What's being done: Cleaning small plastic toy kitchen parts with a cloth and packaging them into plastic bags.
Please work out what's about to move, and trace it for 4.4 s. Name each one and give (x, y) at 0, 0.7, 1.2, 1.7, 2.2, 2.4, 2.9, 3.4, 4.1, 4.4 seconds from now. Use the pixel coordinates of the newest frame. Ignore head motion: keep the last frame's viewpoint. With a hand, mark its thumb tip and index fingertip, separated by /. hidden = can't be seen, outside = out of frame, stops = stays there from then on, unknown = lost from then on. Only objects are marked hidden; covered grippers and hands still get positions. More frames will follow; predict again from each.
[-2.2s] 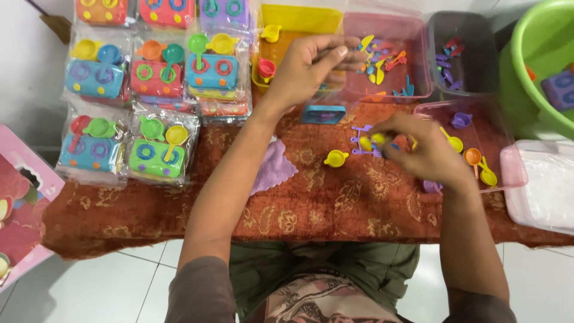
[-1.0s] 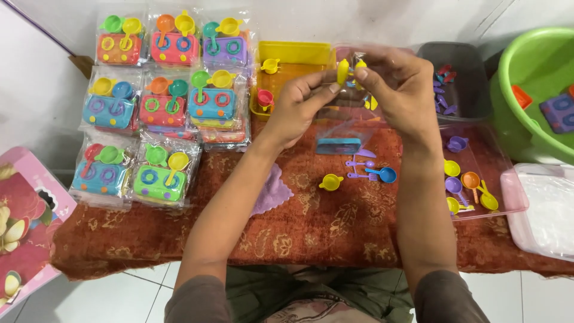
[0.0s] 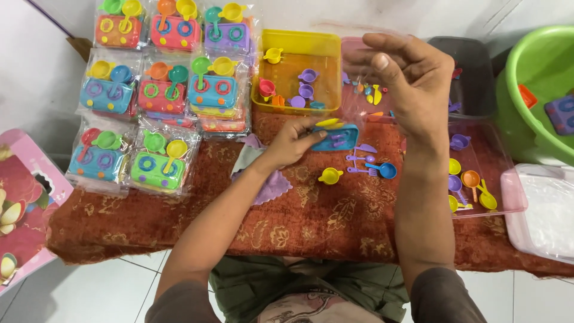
clear plastic bag with blue toy stove: (345, 115) (331, 107) (330, 107) (330, 103) (340, 111) (343, 118) (340, 130) stops
pair of yellow toy corn cobs: (329, 124) (314, 108) (314, 106) (318, 95) (327, 113) (330, 121) (329, 130) (329, 132) (330, 138) (329, 138)
left hand: (324, 137)/(333, 121) (310, 125)/(319, 107) (307, 122)/(313, 103) (303, 113)/(313, 99) (318, 127)/(320, 114) (324, 133)/(325, 119) (318, 139)/(322, 129) (314, 140)/(317, 130) (320, 147)/(322, 139) (318, 146)/(321, 138)
right hand: (372, 63)/(369, 40) (336, 109)/(333, 80) (333, 107)/(330, 91) (335, 106)/(333, 85) (335, 125)/(335, 107) (333, 134)/(333, 122) (334, 135)/(343, 140) (335, 135)/(337, 134) (338, 135)/(338, 136) (332, 141)/(335, 139)

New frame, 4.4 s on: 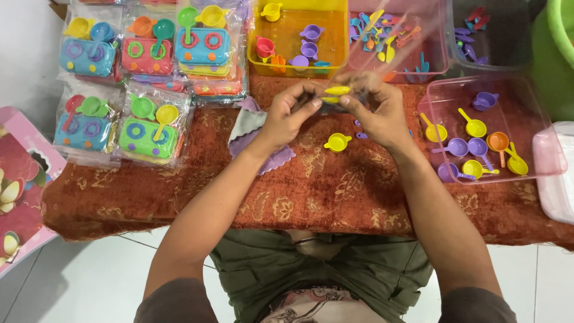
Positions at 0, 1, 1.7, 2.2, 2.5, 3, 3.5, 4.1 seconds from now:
clear plastic bag with blue toy stove: (352, 85) (351, 86) (336, 94) (332, 89) (335, 91) stops
pair of yellow toy corn cobs: (335, 94) (336, 96) (345, 101) (344, 92) (345, 95) (345, 99) stops
left hand: (323, 104)/(327, 95) (323, 104)/(326, 98) (307, 92)/(314, 82) (315, 102)/(313, 78) (319, 106)/(317, 80) (319, 107)/(319, 81) (321, 110)/(320, 84) (332, 119)/(328, 78)
right hand: (340, 98)/(343, 96) (344, 94)/(347, 96) (350, 95)/(353, 76) (345, 104)/(352, 69) (345, 104)/(344, 74) (347, 109)/(344, 83) (345, 106)/(345, 88) (339, 109)/(344, 86)

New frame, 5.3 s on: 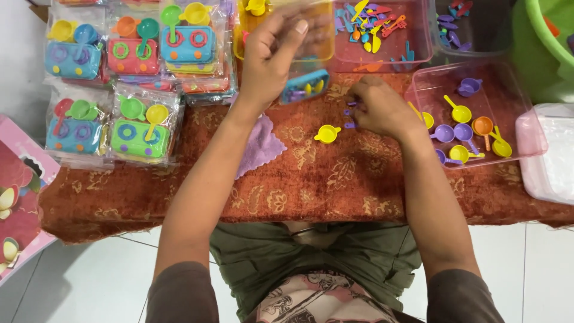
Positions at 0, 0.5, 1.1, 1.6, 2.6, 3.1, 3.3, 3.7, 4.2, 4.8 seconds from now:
clear plastic bag with blue toy stove: (304, 67) (320, 42) (352, 28) (352, 39) (364, 52) (365, 53) (366, 50) (369, 48) (367, 54) (334, 71)
pair of yellow toy corn cobs: (314, 88) (327, 71) (340, 86) (345, 86) (354, 99) (357, 100) (359, 101) (360, 98) (368, 97) (341, 95)
purple toy fork, spoon and knife set: (352, 113) (374, 53) outside outside outside outside outside outside outside (341, 61)
left hand: (306, 32)/(311, 9) outside (353, 2)/outside outside (379, 6)/outside (381, 13)/outside (381, 11)/outside (375, 8)/outside (363, 47)/(372, 10) (325, 97)/(331, 75)
right hand: (359, 111)/(353, 100) (390, 46)/(398, 22) outside outside outside outside outside outside outside (365, 22)/outside

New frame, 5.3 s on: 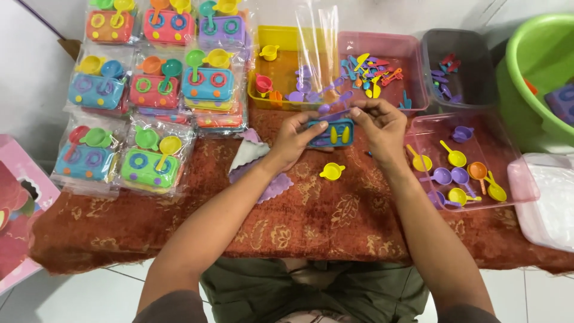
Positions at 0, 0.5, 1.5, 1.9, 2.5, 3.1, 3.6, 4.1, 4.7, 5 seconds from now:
clear plastic bag with blue toy stove: (325, 100) (322, 100) (319, 104) (324, 113) (330, 117) (324, 117) (339, 118) stops
pair of yellow toy corn cobs: (340, 135) (340, 136) (338, 139) (337, 146) (345, 145) (335, 143) (349, 147) stops
purple toy fork, spoon and knife set: (332, 100) (327, 102) (325, 106) (327, 109) (334, 111) (324, 104) (340, 106) (336, 111) (330, 111) (333, 121)
left hand: (329, 125)/(329, 115) (331, 127)/(330, 118) (333, 127)/(334, 124) (331, 130)/(333, 123) (333, 136)/(333, 126) (326, 124)/(328, 122) (335, 140)/(333, 123) (329, 125)/(326, 110) (330, 127)/(327, 111) (321, 117)/(327, 112)
right hand: (354, 112)/(359, 104) (345, 115)/(348, 115) (337, 121)/(342, 121) (334, 125)/(341, 128) (352, 117)/(359, 115) (332, 126)/(340, 127) (353, 114)/(358, 114) (349, 116)/(354, 112) (347, 117)/(357, 109) (346, 114)/(353, 104)

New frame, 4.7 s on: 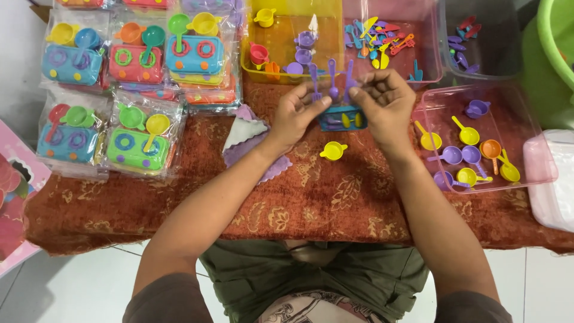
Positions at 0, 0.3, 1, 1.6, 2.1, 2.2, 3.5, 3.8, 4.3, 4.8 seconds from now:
clear plastic bag with blue toy stove: (338, 90) (340, 90) (354, 100) (355, 101) (348, 100) (347, 100) (320, 92) (318, 94) (320, 119) (319, 115)
pair of yellow toy corn cobs: (352, 120) (351, 119) (357, 124) (356, 123) (352, 119) (352, 119) (334, 103) (332, 105) (316, 139) (303, 144)
purple toy fork, spoon and knife set: (333, 81) (337, 92) (352, 106) (346, 116) (343, 109) (342, 109) (325, 103) (321, 102) (315, 112) (308, 117)
left hand: (332, 99)/(330, 81) (322, 88)/(330, 83) (332, 125)/(341, 104) (328, 121)/(342, 113) (327, 115)/(336, 91) (328, 116)/(337, 90) (316, 84)/(321, 82) (322, 97)/(324, 89) (328, 120)/(326, 113) (312, 128)/(313, 123)
right hand: (352, 88)/(364, 79) (351, 85)/(359, 72) (361, 85)/(365, 77) (350, 97)/(359, 89) (354, 94)/(357, 86) (355, 94)/(358, 83) (344, 96)/(351, 89) (341, 100)/(349, 93) (377, 74)/(395, 41) (356, 99)/(368, 86)

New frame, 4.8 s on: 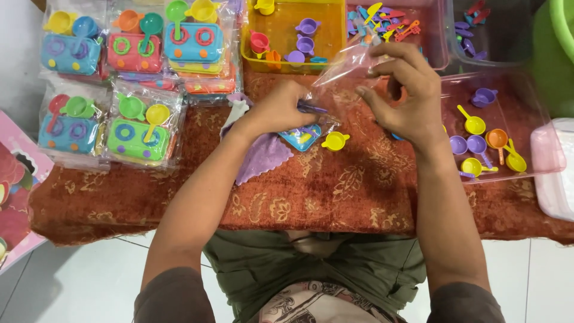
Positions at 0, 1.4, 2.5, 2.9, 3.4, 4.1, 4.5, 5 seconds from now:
clear plastic bag with blue toy stove: (321, 106) (317, 115) (316, 110) (318, 105) (328, 85) (318, 67) (317, 80) (325, 93)
pair of yellow toy corn cobs: (305, 136) (302, 139) (304, 133) (302, 130) (314, 98) (287, 72) (287, 92) hidden
purple toy fork, spoon and knife set: (310, 108) (309, 109) (308, 101) (307, 97) (323, 77) (329, 70) (329, 77) (328, 95)
left hand: (314, 120)/(315, 114) (317, 118)/(309, 114) (309, 109)/(315, 100) (311, 110)/(314, 103) (312, 108)/(312, 76) (288, 52)/(288, 49) (295, 66)/(291, 50) (318, 95)/(320, 89)
right hand: (360, 89)/(372, 75) (343, 112)/(327, 113) (358, 110)/(333, 107) (357, 107)/(335, 94) (369, 90)/(358, 96) (367, 101)/(365, 84) (359, 105)/(359, 90) (351, 98)/(351, 97)

